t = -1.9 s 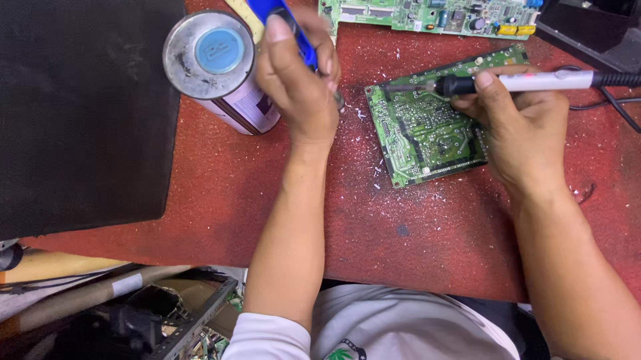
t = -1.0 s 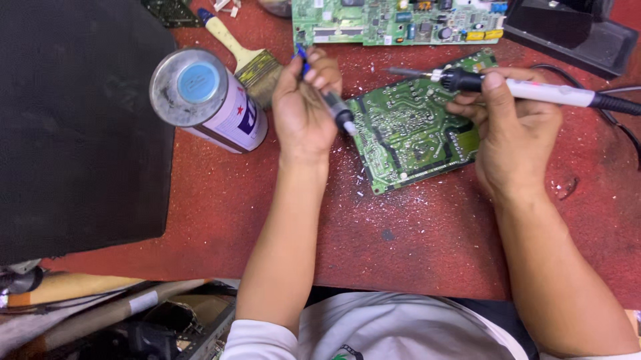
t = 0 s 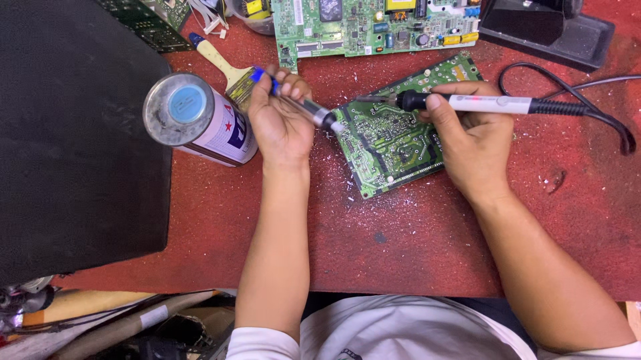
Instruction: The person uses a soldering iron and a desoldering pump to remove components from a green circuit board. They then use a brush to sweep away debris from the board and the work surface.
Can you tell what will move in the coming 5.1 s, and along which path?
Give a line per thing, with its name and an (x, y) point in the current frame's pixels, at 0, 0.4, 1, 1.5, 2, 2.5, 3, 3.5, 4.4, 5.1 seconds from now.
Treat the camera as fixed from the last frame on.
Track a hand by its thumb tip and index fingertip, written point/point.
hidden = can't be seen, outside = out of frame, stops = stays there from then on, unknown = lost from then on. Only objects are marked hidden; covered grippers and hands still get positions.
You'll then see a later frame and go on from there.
blue and silver desoldering pump: (293, 99) (253, 82) (258, 80) (260, 80) (263, 79) (267, 79) (353, 53) (257, 92) (259, 83) (311, 103)
white and black soldering iron: (461, 102) (444, 112) (436, 114) (426, 113) (408, 112) (411, 111) (503, 78) (489, 87) (463, 97) (502, 105)
left hand: (265, 75)/(271, 74) (257, 72)/(212, 53) (263, 72)/(218, 51) (266, 72)/(222, 51) (271, 72)/(228, 48) (277, 72)/(233, 48) (364, 73)/(341, 32) (212, 96)/(272, 74) (269, 73)/(229, 48) (287, 68)/(302, 53)
right hand: (431, 98)/(438, 90) (416, 107)/(421, 102) (410, 109)/(414, 104) (396, 112)/(401, 107) (377, 113)/(385, 108) (381, 112)/(386, 107) (487, 63)/(489, 67) (464, 74)/(468, 76) (434, 92)/(441, 87) (481, 94)/(484, 93)

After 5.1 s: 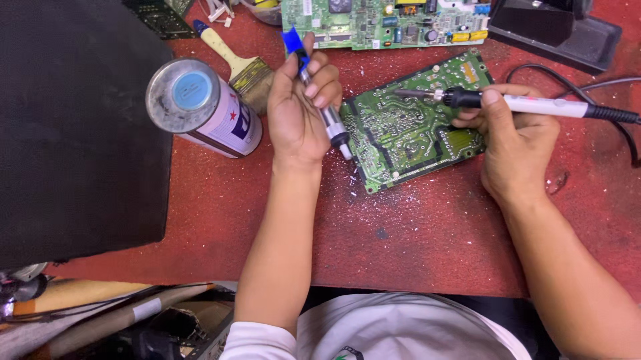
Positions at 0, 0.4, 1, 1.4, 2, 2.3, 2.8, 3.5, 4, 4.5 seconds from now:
blue and silver desoldering pump: (317, 95) (313, 98) (304, 92) (273, 68) (320, 63) (314, 58) (297, 81) (315, 86) (323, 88) (336, 93)
white and black soldering iron: (509, 103) (495, 105) (488, 110) (498, 105) (504, 106) (502, 108) (524, 106) (506, 117) (501, 120) (499, 121)
left hand: (294, 58)/(310, 43) (294, 62)/(308, 55) (278, 62)/(289, 59) (286, 61)/(240, 32) (341, 69)/(327, 39) (332, 61)/(317, 30) (267, 62)/(314, 75) (302, 60)/(333, 79) (315, 66)/(343, 85) (331, 69)/(357, 92)
right hand: (489, 91)/(491, 90) (470, 95)/(474, 93) (465, 101)/(467, 99) (477, 94)/(478, 96) (483, 94)/(485, 94) (480, 96)/(483, 96) (511, 93)/(502, 106) (483, 108)/(483, 119) (477, 110)/(475, 120) (477, 111)/(475, 122)

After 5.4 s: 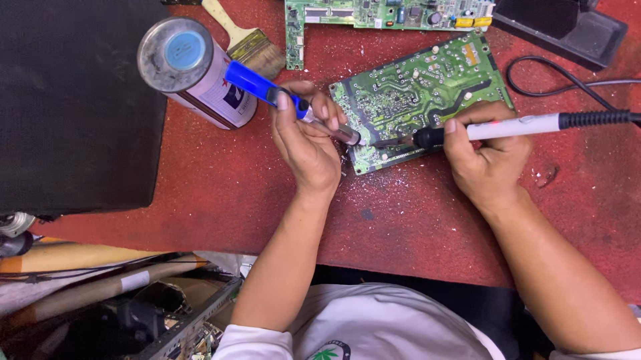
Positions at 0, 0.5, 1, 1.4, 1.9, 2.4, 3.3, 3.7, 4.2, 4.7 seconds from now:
blue and silver desoldering pump: (298, 107) (302, 108) (300, 109) (309, 111) (361, 119) (291, 141) (290, 118) (311, 116) (319, 116) (328, 116)
white and black soldering iron: (481, 131) (481, 133) (479, 134) (485, 122) (520, 106) (517, 107) (514, 111) (510, 112) stops
left hand: (282, 100)/(309, 93) (285, 101)/(316, 96) (281, 104)/(313, 97) (291, 107)/(323, 100) (382, 133)/(377, 106) (267, 167)/(321, 142) (272, 121)/(293, 93) (295, 118)/(317, 91) (305, 119)/(325, 91) (318, 122)/(336, 91)
right hand: (451, 118)/(457, 125) (450, 120)/(456, 128) (448, 121)/(454, 129) (457, 109)/(460, 121) (503, 88)/(504, 99) (494, 90)/(500, 101) (490, 95)/(495, 107) (487, 97)/(493, 108) (487, 96)/(491, 108) (485, 98)/(489, 112)

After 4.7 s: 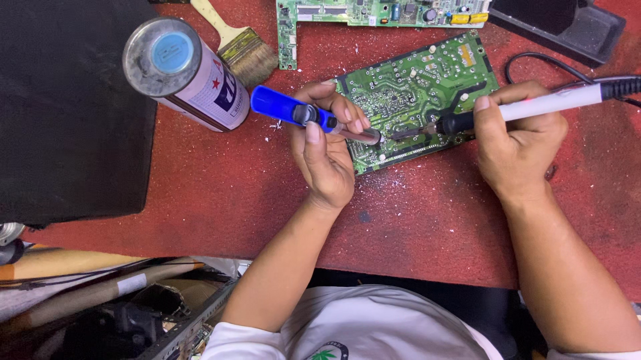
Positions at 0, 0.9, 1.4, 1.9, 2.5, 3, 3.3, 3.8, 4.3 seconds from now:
blue and silver desoldering pump: (322, 120) (329, 119) (332, 120) (335, 121) (345, 122) (366, 107) (283, 120) (279, 115) (311, 117)
white and black soldering iron: (507, 112) (502, 124) (501, 124) (504, 108) (516, 97) (543, 88) (520, 99) (506, 106) (508, 107)
left hand: (312, 126)/(330, 94) (319, 129)/(334, 94) (322, 129)/(336, 95) (323, 133)/(342, 96) (346, 131)/(356, 96) (399, 115)/(395, 78) (217, 140)/(303, 132) (261, 101)/(258, 75) (287, 106)/(307, 83)
right hand: (484, 96)/(487, 110) (472, 112)/(476, 117) (471, 114)/(474, 120) (479, 97)/(480, 107) (491, 84)/(494, 98) (518, 70)/(520, 84) (493, 86)/(498, 97) (481, 93)/(483, 108) (483, 93)/(484, 108)

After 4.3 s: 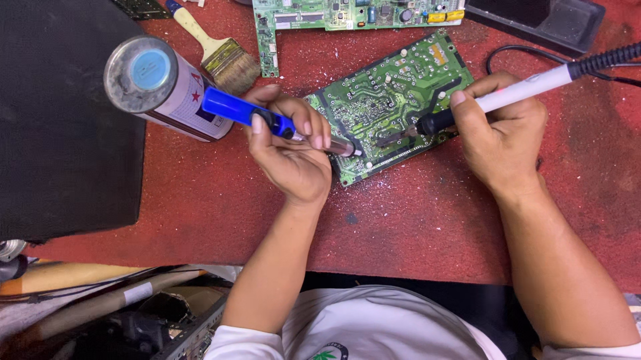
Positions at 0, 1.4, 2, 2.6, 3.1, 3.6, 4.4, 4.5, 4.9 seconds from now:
blue and silver desoldering pump: (283, 126) (296, 129) (300, 130) (313, 132) (346, 161) (235, 146) (270, 62) (293, 58) (298, 70)
white and black soldering iron: (484, 104) (469, 121) (471, 117) (474, 113) (507, 96) (516, 89) (520, 83) (522, 82) (507, 86)
left hand: (259, 117)/(277, 93) (284, 131)/(301, 106) (285, 136)/(306, 110) (317, 139)/(328, 113) (378, 155)/(384, 144) (190, 143)/(234, 129) (285, 46)/(248, 13) (295, 40)/(266, 13) (302, 55)/(300, 26)
right hand: (458, 92)/(461, 106) (438, 105)/(449, 123) (441, 102)/(450, 123) (444, 96)/(456, 122) (481, 73)/(490, 96) (490, 66)/(499, 87) (494, 63)/(501, 83) (496, 62)/(501, 82) (482, 69)/(490, 88)

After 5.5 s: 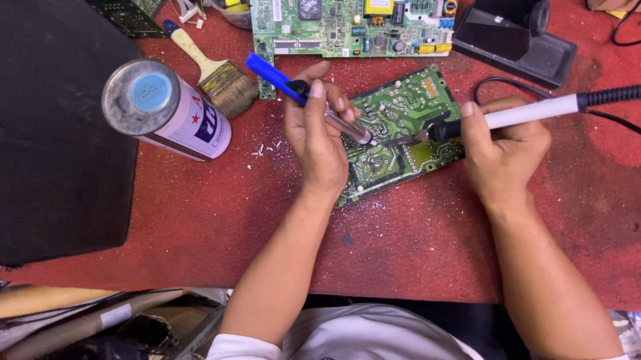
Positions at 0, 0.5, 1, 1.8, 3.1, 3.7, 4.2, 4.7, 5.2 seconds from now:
blue and silver desoldering pump: (311, 100) (312, 101) (301, 100) (305, 102) (311, 103) (314, 103) (321, 103) (424, 122) (338, 96)
white and black soldering iron: (491, 120) (482, 140) (474, 144) (475, 144) (472, 150) (475, 143) (479, 136) (533, 115) (528, 113)
left hand: (319, 89)/(325, 72) (319, 90)/(327, 74) (309, 89)/(317, 71) (313, 91)/(324, 72) (314, 92)/(331, 75) (318, 94)/(335, 76) (325, 99)/(343, 80) (436, 135)/(404, 87) (366, 109)/(365, 90)
right hand: (470, 103)/(477, 120) (460, 119)/(467, 134) (451, 127)/(458, 136) (448, 126)/(457, 137) (446, 129)/(456, 142) (451, 126)/(457, 137) (455, 120)/(462, 131) (511, 89)/(512, 111) (507, 89)/(509, 109)

